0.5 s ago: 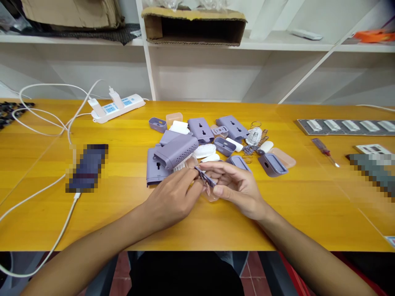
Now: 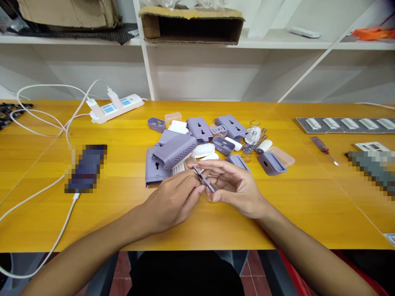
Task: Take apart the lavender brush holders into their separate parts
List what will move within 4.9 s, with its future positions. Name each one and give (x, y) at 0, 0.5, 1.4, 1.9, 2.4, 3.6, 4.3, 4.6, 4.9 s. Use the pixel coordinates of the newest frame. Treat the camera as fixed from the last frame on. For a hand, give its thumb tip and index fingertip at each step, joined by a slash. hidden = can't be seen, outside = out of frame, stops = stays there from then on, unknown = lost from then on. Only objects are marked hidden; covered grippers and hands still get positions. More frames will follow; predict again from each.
small lavender oval plate: (204, 178) (206, 181) (204, 182) (215, 174) (243, 142) (233, 163) stops
metal coil spring: hidden (201, 182) (169, 211) (192, 185) (193, 189) (198, 174) (251, 150) (253, 154) (255, 161)
perforated lavender holder with white brush: (175, 151) (175, 151) (175, 151) (175, 151) (175, 151) (175, 151) (178, 151) (184, 151) (197, 160)
left hand: (201, 188)/(201, 197) (205, 182)/(200, 201) (201, 177)/(187, 193) (201, 181)/(197, 197) (206, 194)/(206, 199) (194, 179)/(188, 166) (180, 162)/(175, 142) (185, 161)/(179, 144) (193, 169)/(197, 171)
right hand: (209, 201)/(201, 164) (213, 205)/(201, 164) (207, 202)/(206, 168) (222, 191)/(217, 156) (234, 151)/(247, 133) (201, 188)/(200, 175) (240, 145)/(246, 141) (226, 154)/(227, 148) (208, 190)/(218, 147)

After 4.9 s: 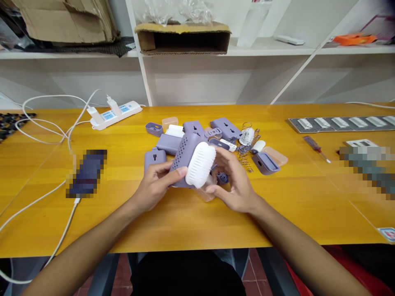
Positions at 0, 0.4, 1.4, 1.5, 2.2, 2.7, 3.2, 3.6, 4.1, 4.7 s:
perforated lavender holder with white brush: (191, 161) (201, 182) (201, 190) (201, 190) (198, 185) (196, 186) (201, 190) (201, 192) (204, 193) (205, 193)
left hand: (188, 170)/(192, 172) (195, 191)/(200, 154) (193, 187)/(204, 167) (193, 188)/(205, 170) (191, 187)/(200, 168) (211, 221)/(208, 177) (215, 217)/(212, 183) (215, 219)/(214, 185) (219, 223)/(218, 187) (220, 224)/(220, 187)
right hand: (203, 190)/(211, 148) (201, 196)/(210, 155) (201, 192)/(202, 169) (200, 194)/(202, 169) (198, 207)/(194, 163) (196, 207)/(192, 163) (199, 206)/(194, 163) (199, 205)/(194, 165) (200, 211)/(196, 167) (203, 210)/(197, 170)

